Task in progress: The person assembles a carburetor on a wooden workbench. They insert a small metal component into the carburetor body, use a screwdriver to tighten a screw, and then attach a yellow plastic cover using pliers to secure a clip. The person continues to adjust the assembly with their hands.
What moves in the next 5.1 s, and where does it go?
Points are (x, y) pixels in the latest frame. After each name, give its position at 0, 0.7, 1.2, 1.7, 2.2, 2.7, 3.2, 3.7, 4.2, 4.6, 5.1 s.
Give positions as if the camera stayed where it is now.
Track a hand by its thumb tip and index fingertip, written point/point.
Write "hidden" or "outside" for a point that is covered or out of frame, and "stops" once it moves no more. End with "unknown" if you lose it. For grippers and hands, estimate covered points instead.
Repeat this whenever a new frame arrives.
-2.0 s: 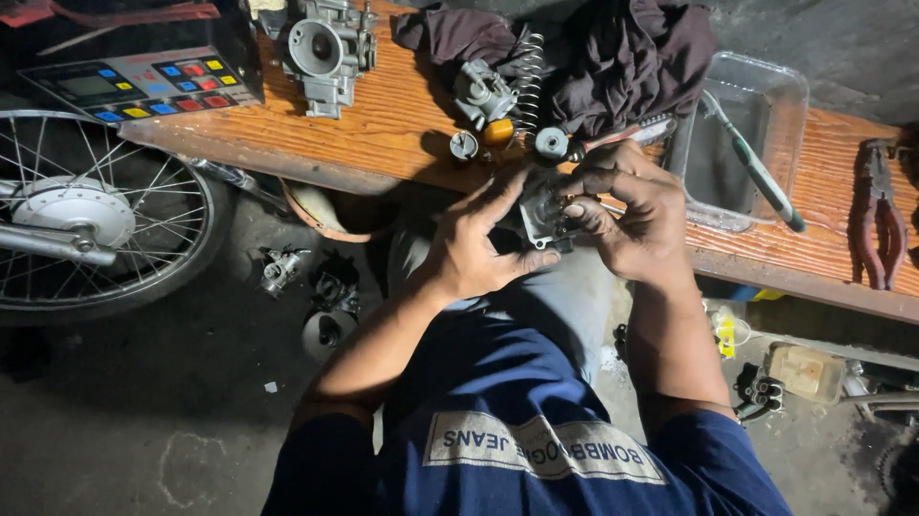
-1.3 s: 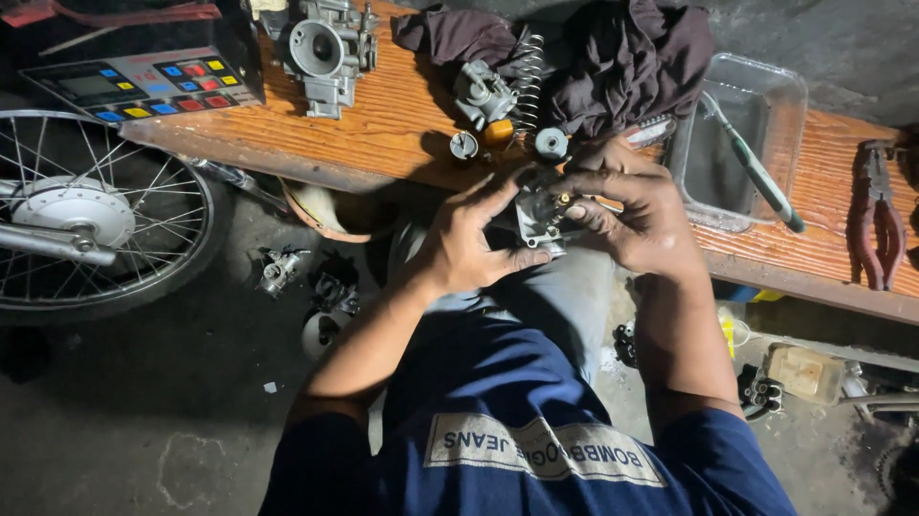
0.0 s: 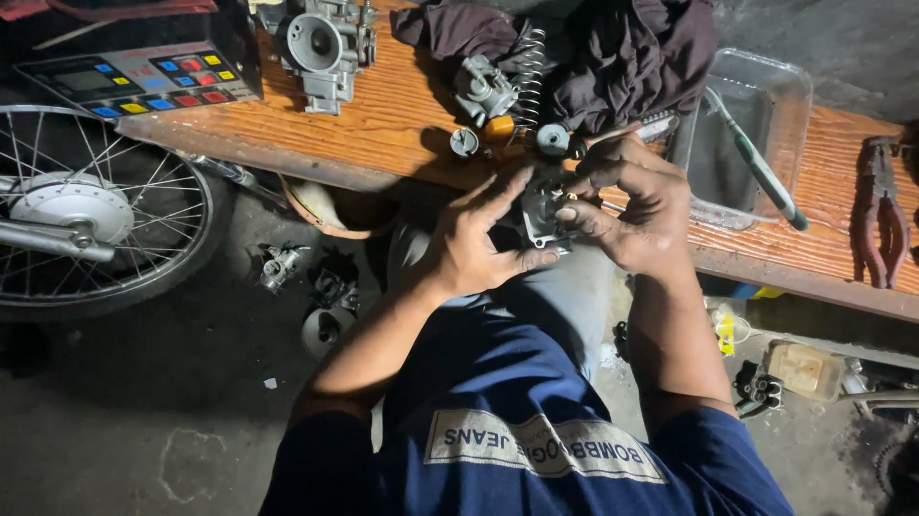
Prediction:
open gray carburetor body: (546, 211) (544, 210) (546, 213) (547, 211) (546, 208) (547, 210) (545, 214) (545, 212) (546, 210) (571, 216) (640, 231)
small brass jet: (569, 196) (567, 197) (566, 197) hidden hidden hidden (568, 201) (576, 202) (584, 202) (591, 202) (653, 221)
left hand: (557, 255)/(534, 165) (556, 257)/(535, 160) (553, 253)/(537, 178) (556, 254)/(538, 161) (556, 254)/(535, 161) (556, 256)/(534, 165) (559, 257)/(538, 163) (559, 256)/(536, 162) (557, 253)/(535, 162) (580, 259)/(558, 168) (628, 273)/(624, 185)
right hand: (556, 209)/(570, 187) (552, 203)/(563, 193) (593, 200)/(580, 184) (569, 206)/(564, 197) (563, 205)/(565, 191) (563, 203)/(562, 189) (571, 209)/(560, 199) (571, 208)/(563, 195) (569, 206)/(562, 194) (593, 217)/(590, 197) (904, 202)/(918, 195)

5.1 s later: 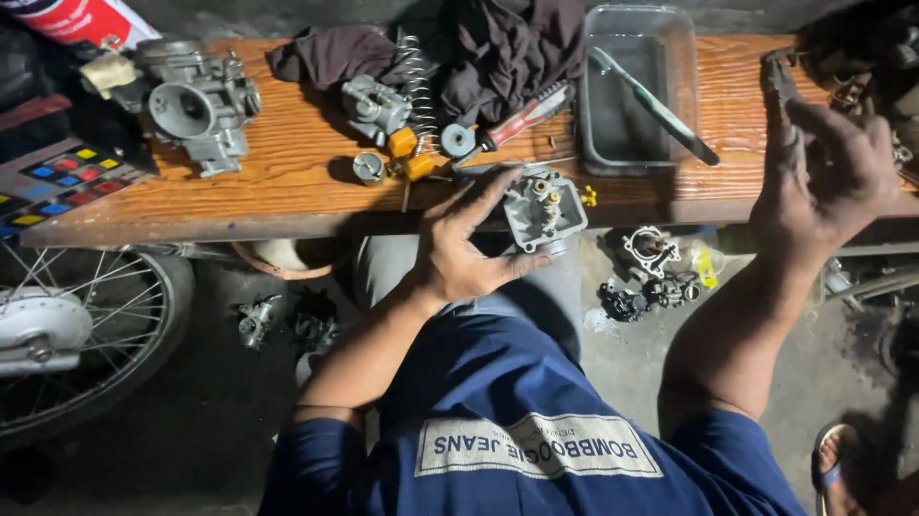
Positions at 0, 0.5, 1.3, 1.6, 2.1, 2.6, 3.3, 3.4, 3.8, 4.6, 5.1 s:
open gray carburetor body: (544, 211) (672, 219) (712, 216) (660, 211) (542, 215) (446, 232) (465, 269) (468, 270) (477, 273) (477, 268) (467, 266)
red-handled pliers: (783, 107) (793, 100) (812, 113) (838, 116) (671, 172) (539, 191) (514, 215) (515, 218) (524, 219) (522, 220) (513, 217)
small brass jet: (553, 198) (688, 202) (727, 201) (673, 194) (551, 196) (448, 216) (476, 253) (481, 255) (489, 255) (490, 255) (478, 251)
left hand: (546, 254)/(515, 171) (662, 263)/(659, 169) (698, 262)/(704, 169) (652, 257)/(639, 161) (546, 260)/(509, 171) (458, 278)/(402, 197) (462, 313)/(444, 218) (466, 313)/(447, 218) (471, 314)/(460, 220) (470, 311)/(462, 215) (464, 307)/(447, 213)
right hand: (788, 114)/(799, 104) (784, 133)/(809, 111) (807, 137)/(823, 144) (850, 157)/(821, 156) (650, 216)/(644, 213) (556, 206)/(554, 179) (516, 242)/(532, 201) (517, 243)/(530, 200) (550, 211)/(532, 199) (551, 201)/(511, 180) (524, 209)/(519, 184)

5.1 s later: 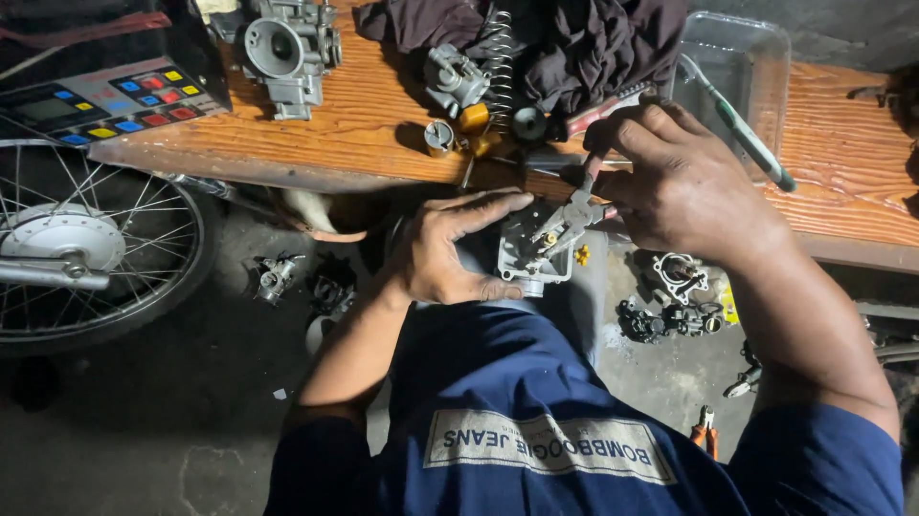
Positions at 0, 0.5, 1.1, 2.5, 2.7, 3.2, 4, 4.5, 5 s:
open gray carburetor body: (536, 251) (536, 247) (530, 240) stops
left hand: (524, 291)/(526, 196) (524, 289)/(524, 196) (520, 282)/(516, 192) (528, 277)/(512, 186) (528, 278)/(509, 188) stops
right hand: (594, 206)/(593, 181) (586, 203)/(594, 180) (580, 211)/(592, 178) (583, 213)/(596, 186) (583, 213)/(597, 187) (580, 212)/(591, 179) (609, 200)/(604, 196) (602, 199)/(604, 189) (599, 202)/(597, 188)

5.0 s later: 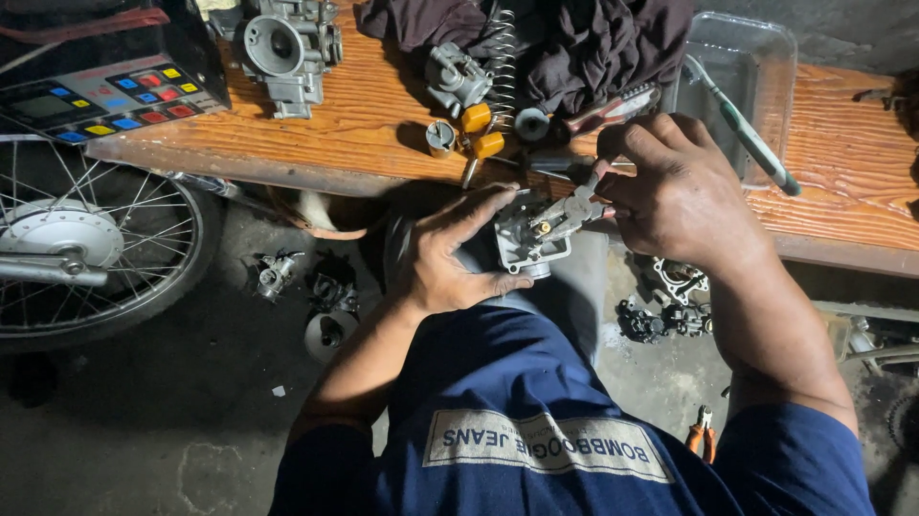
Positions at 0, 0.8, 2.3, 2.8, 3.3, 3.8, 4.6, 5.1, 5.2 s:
open gray carburetor body: (531, 235) (530, 230) (537, 229) (534, 230) (550, 232) (647, 236) (604, 230) (546, 212) (529, 210)
red-handled pliers: (583, 206) (583, 199) (589, 194) (743, 129) (877, 82) (838, 124) (802, 148) stops
small brass jet: (544, 226) (541, 220) (546, 216) (542, 218) (559, 216) (662, 221) (614, 213) (550, 195) (531, 193)
left hand: (532, 280)/(510, 191) (534, 279)/(503, 192) (537, 276)/(504, 192) (532, 278)/(504, 191) (549, 273)/(524, 190) (639, 278)/(637, 190) (598, 270)/(585, 186) (547, 254)/(519, 171) (537, 257)/(501, 178)
right hand: (603, 203)/(601, 188) (599, 210)/(622, 193) (579, 221)/(620, 180) (715, 135)/(750, 82) (843, 124)/(848, 167) (811, 176)/(799, 175) (835, 177)/(855, 161) (725, 182)/(734, 167) (667, 179)/(669, 168)

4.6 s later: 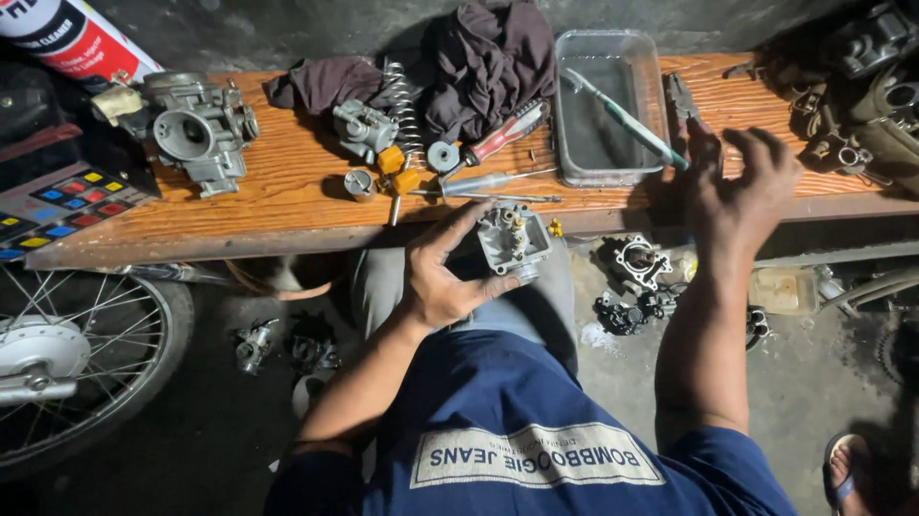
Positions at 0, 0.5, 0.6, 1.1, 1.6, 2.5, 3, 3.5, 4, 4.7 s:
open gray carburetor body: (513, 239) (454, 234) (440, 236) (406, 236) (404, 234) (399, 255) (375, 266) (338, 262) (295, 208) (303, 183)
small brass jet: (517, 222) (454, 219) (439, 220) (405, 223) (403, 224) (399, 253) (368, 264) (327, 261) (287, 193) (297, 163)
left hand: (517, 276)/(486, 204) (464, 272)/(421, 203) (459, 276)/(407, 213) (429, 275)/(368, 211) (422, 275)/(373, 203) (440, 288)/(369, 234) (414, 300)/(348, 252) (383, 293)/(312, 258) (351, 232)/(255, 204) (358, 214)/(262, 175)
right hand: (713, 149)/(725, 133) (605, 175)/(607, 160) (558, 182)/(553, 173) (488, 215)/(482, 203) (460, 254)/(460, 222) (442, 277)/(446, 253) (456, 230)/(453, 205) (418, 203)/(403, 168) (421, 192)/(411, 165) (409, 189)/(410, 171)

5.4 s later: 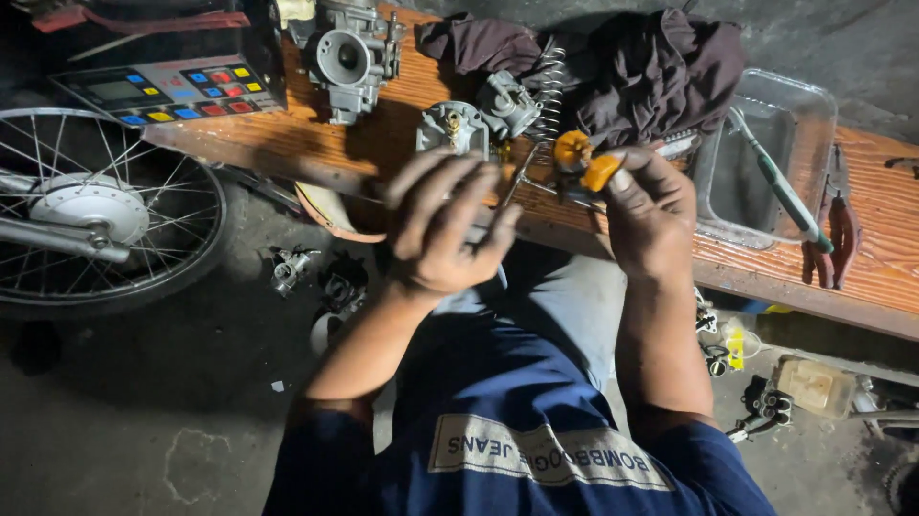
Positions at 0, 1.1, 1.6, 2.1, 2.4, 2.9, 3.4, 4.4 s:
yellow plastic carburetor float: (586, 161) (577, 225) (586, 228) (583, 228) (576, 230) (570, 233) (560, 246) (521, 247)
tiny metal float needle: (660, 182) (660, 182) hidden hidden hidden hidden hidden (581, 228)
left hand: (513, 206)/(493, 172) (560, 216)/(574, 183) (566, 217)/(574, 192) (566, 222)/(570, 195) (559, 222)/(564, 200) (552, 228)/(555, 200) (534, 235)/(547, 205) (525, 247)/(512, 207)
right hand: (616, 171)/(607, 163) (599, 231)/(589, 217) (645, 197)/(693, 170) (718, 187)/(737, 133) (698, 179)/(701, 159) (705, 177)/(671, 129) (692, 181)/(689, 163) (579, 231)/(578, 228)

